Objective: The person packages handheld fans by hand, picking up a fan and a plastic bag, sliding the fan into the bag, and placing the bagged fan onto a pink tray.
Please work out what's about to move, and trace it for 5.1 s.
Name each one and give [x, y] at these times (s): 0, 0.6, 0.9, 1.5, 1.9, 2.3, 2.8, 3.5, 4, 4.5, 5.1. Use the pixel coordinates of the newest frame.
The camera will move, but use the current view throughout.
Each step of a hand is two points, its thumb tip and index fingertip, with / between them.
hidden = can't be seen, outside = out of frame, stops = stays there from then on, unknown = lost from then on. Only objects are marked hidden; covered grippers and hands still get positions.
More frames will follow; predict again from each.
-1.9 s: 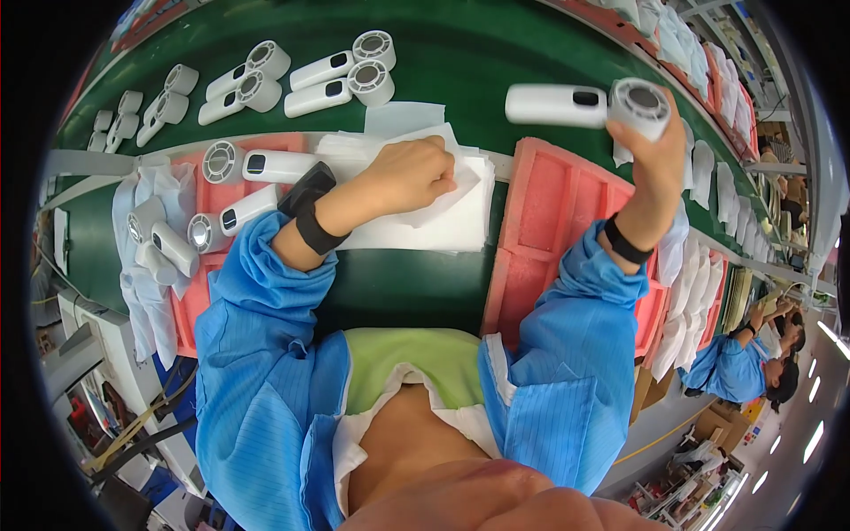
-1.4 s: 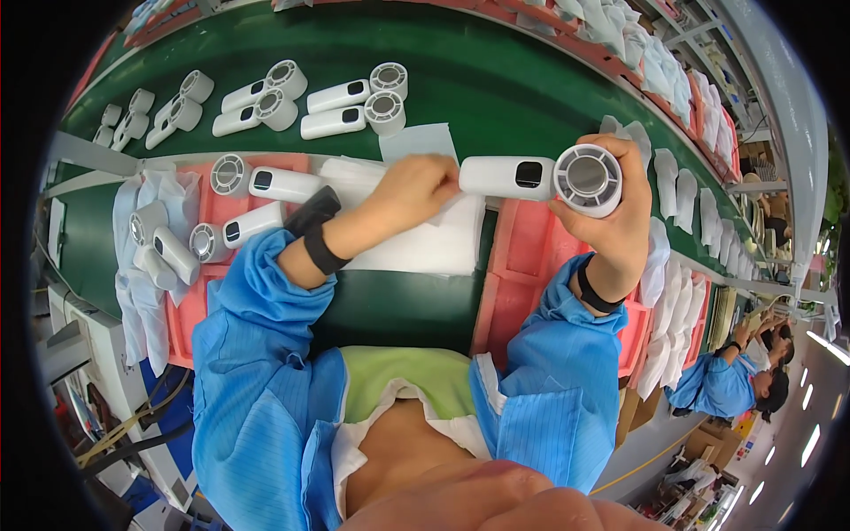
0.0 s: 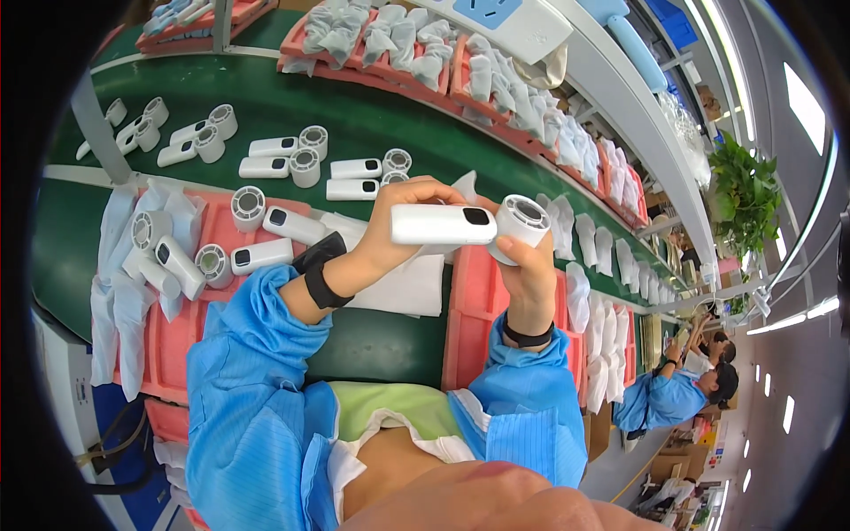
white handheld fan: [471, 224] [486, 203] [525, 175] [535, 178] [513, 171] [500, 169] [500, 180] [499, 171] [515, 173] [516, 180] [575, 179]
translucent white plastic bag: [452, 196] [475, 172] [489, 186] [501, 159] [501, 141] [495, 157] [494, 183] [501, 166] [517, 166] [514, 174] [575, 179]
left hand: [448, 215]/[457, 204] [469, 189]/[468, 182] [471, 179]/[473, 173] [478, 163]/[478, 165] [488, 186]/[486, 182] [488, 203]/[489, 197] [489, 200]/[502, 172] [498, 187]/[494, 171] [500, 184]/[495, 180] [483, 174]/[479, 161] [477, 252]/[472, 242]
right hand: [502, 239]/[497, 199] [510, 212]/[500, 181] [538, 193]/[543, 169] [532, 198]/[563, 183] [489, 185]/[522, 170] [472, 189]/[504, 156] [471, 194]/[504, 160] [483, 191]/[498, 178] [499, 193]/[517, 172] [487, 209]/[498, 189] [508, 203]/[514, 185]

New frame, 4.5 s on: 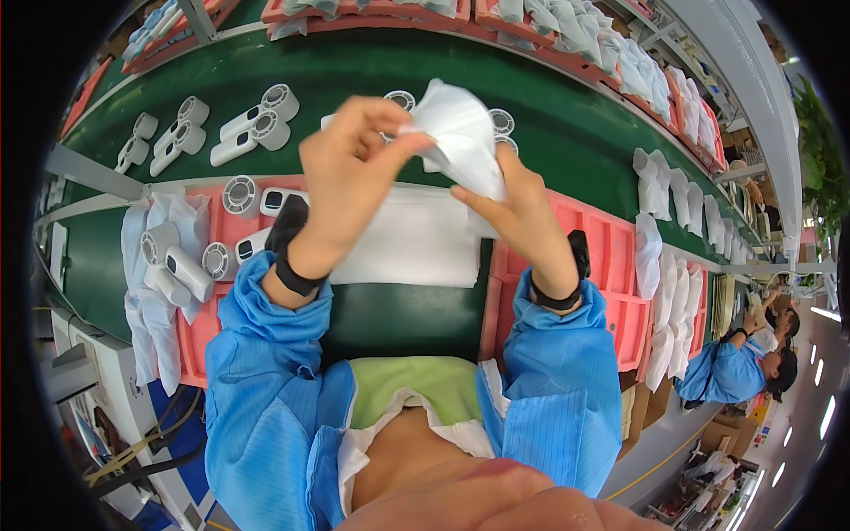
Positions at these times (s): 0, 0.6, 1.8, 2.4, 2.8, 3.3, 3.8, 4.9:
white handheld fan: [471, 153] [658, 148] stops
white handheld fan: [339, 159] [339, 159] [480, 144] [492, 145] [507, 122] [602, 106] [631, 128] [631, 128]
white handheld fan: [389, 124] [389, 124] [389, 124] [389, 124] [389, 124] [389, 124] [532, 133] [473, 133]
translucent white plastic bag: [462, 143] [658, 148] stops
translucent white plastic bag: hidden [444, 210] [488, 120] [493, 138] [515, 107] [610, 100] [631, 128] [631, 128]
translucent white plastic bag: hidden hidden hidden hidden hidden hidden [446, 191] [517, 86]
left hand: [427, 145]/[412, 126] [481, 233]/[471, 221] [478, 190]/[489, 171] [468, 198]/[480, 142] [476, 165]/[463, 145] [487, 221]/[478, 203] [479, 218]/[470, 213] [473, 165]/[482, 137]
right hand: [460, 190]/[476, 155] [532, 155]/[540, 128] [473, 167]/[491, 107] [453, 214]/[454, 149] [483, 170]/[490, 132] [574, 140]/[587, 125] [547, 140]/[560, 115] [474, 168]/[483, 105]

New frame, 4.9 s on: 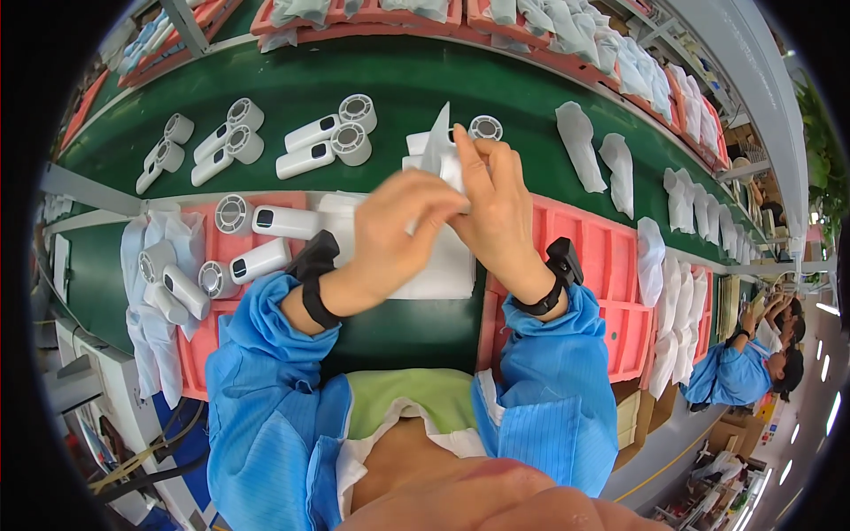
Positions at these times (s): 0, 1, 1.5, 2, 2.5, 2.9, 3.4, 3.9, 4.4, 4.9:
white handheld fan: [449, 162] [420, 185] [591, 111] [618, 169] stops
white handheld fan: [388, 164] [388, 164] [388, 164] [511, 162] [542, 180] [460, 180] [452, 171] [465, 159] [547, 123] [584, 154]
white handheld fan: [454, 137] [454, 137] [454, 137] [454, 137] [454, 137] [454, 137] [454, 137] [454, 137] [454, 137] [539, 152]
translucent white plastic bag: [440, 149] [402, 182] [589, 107] [618, 169] stops
translucent white plastic bag: hidden hidden hidden [419, 229] [454, 218] [445, 153] [449, 168] [457, 154] [543, 116] [584, 154]
left hand: [444, 201]/[450, 173] [437, 209]/[417, 174] [467, 212]/[457, 193] [472, 253]/[463, 240] [457, 191]/[450, 189] [435, 174]/[440, 166] [458, 200]/[465, 158] [449, 203]/[421, 152] [435, 166]/[421, 151] [464, 258]/[455, 240]
right hand: [452, 198]/[454, 134] [445, 203]/[458, 170] [559, 138]/[574, 127] [518, 178]/[515, 152] [527, 198]/[540, 148] [445, 209]/[448, 138] [443, 207]/[472, 137] [462, 198]/[472, 155] [524, 151]/[540, 125] [557, 155]/[561, 125]

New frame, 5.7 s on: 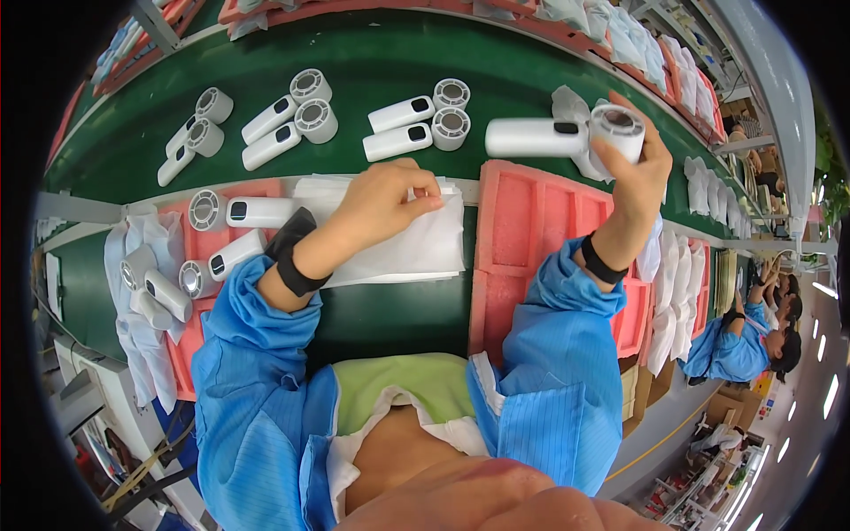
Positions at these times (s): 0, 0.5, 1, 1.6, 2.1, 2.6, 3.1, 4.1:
white handheld fan: [567, 135] [327, 222] [322, 229] [363, 186] [188, 337] [382, 157] [405, 161] [622, 166]
white handheld fan: [416, 137] [416, 137] [416, 137] [416, 137] [416, 137] [416, 137] [416, 137] [472, 132]
translucent white plastic bag: [398, 228] [343, 220] [339, 166] [382, 146] [333, 208] [405, 130] [389, 151] [622, 166]
left hand: [437, 205]/[429, 201] [380, 153]/[384, 154] [365, 163]/[381, 160] [419, 234]/[445, 216] [377, 207]/[374, 138] [345, 183]/[299, 132] [352, 130]/[331, 120] [422, 210]/[414, 206]
right hand: [593, 135]/[612, 97] [446, 200]/[454, 101] [387, 213]/[374, 133] [410, 181]/[438, 104] [368, 245]/[419, 153] [418, 189]/[435, 134] [448, 184]/[463, 143] [500, 140]/[506, 101]

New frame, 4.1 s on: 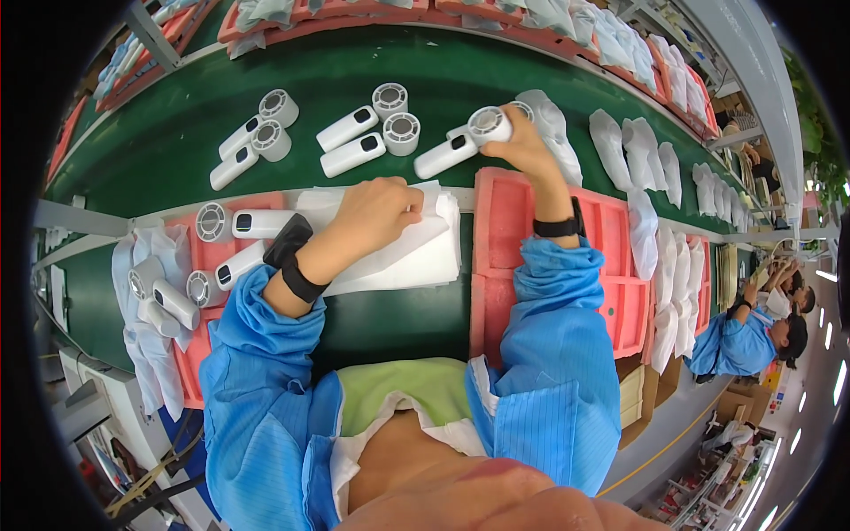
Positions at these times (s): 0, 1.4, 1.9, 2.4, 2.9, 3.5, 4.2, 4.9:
white handheld fan: [464, 142] [413, 172] [406, 180] [392, 222] [387, 144] [410, 137] [497, 118] [497, 118]
white handheld fan: [503, 139] [503, 139] [503, 139] [503, 139] [503, 139] [503, 139] [561, 142] [448, 194]
translucent white plastic bag: [398, 236] [386, 148] [403, 177] [384, 223] [373, 141] [393, 127] [497, 118] [497, 118]
translucent white plastic bag: hidden hidden hidden hidden hidden hidden [377, 236] [360, 249]
left hand: [417, 213]/[410, 210] [399, 197]/[395, 174] [402, 216]/[402, 137] [370, 273]/[379, 185] [371, 183]/[317, 143] [341, 128]/[324, 123] [442, 246]/[430, 236] [384, 208]/[375, 212]
right hand: [488, 148]/[492, 112] [406, 193]/[392, 138] [391, 204]/[433, 142] [410, 256]/[390, 187] [423, 180]/[433, 140] [435, 188]/[451, 151] [573, 133]/[572, 119] [514, 193]/[532, 136]

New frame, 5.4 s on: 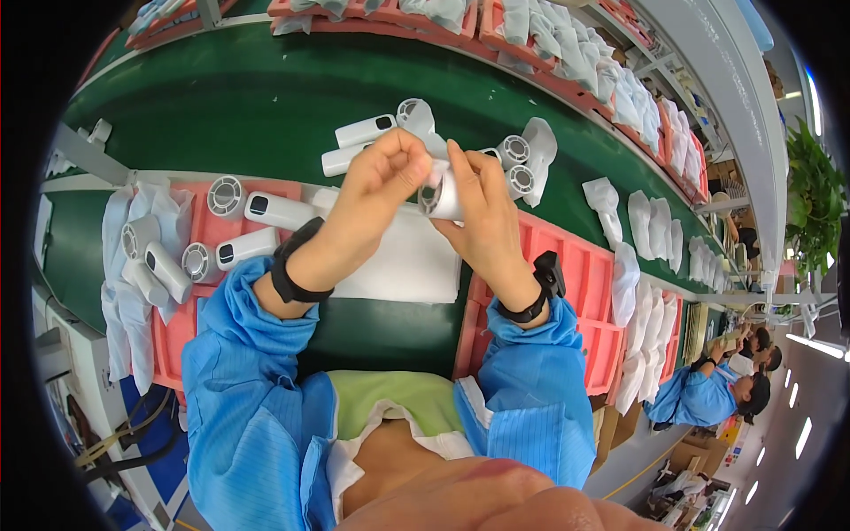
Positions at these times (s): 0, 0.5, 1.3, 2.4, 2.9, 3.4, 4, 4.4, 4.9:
white handheld fan: [442, 190] [495, 179] [505, 161] [620, 185] stops
white handheld fan: [514, 182] [514, 182] [514, 182] [514, 182] [556, 192] [554, 198] [516, 172] [474, 188] [517, 178]
translucent white plastic bag: [425, 146] [478, 166] [495, 155] [620, 185] stops
translucent white plastic bag: hidden hidden hidden [408, 238] [406, 237] [421, 244] [450, 156] [437, 137] [487, 164]
left hand: [430, 167]/[429, 172] [465, 224]/[479, 183] [479, 197]/[470, 174] [467, 263]/[458, 245] [461, 258]/[454, 244] [461, 208]/[451, 208] [440, 152]/[441, 152] [461, 188]/[463, 179] [479, 228]/[506, 196]
right hand: [442, 215]/[455, 152] [457, 200]/[500, 144] [475, 201]/[491, 165] [590, 196]/[600, 179] [560, 201]/[570, 181] [547, 211]/[576, 173] [496, 202]/[545, 168] [452, 205]/[486, 165] [475, 194]/[510, 147]

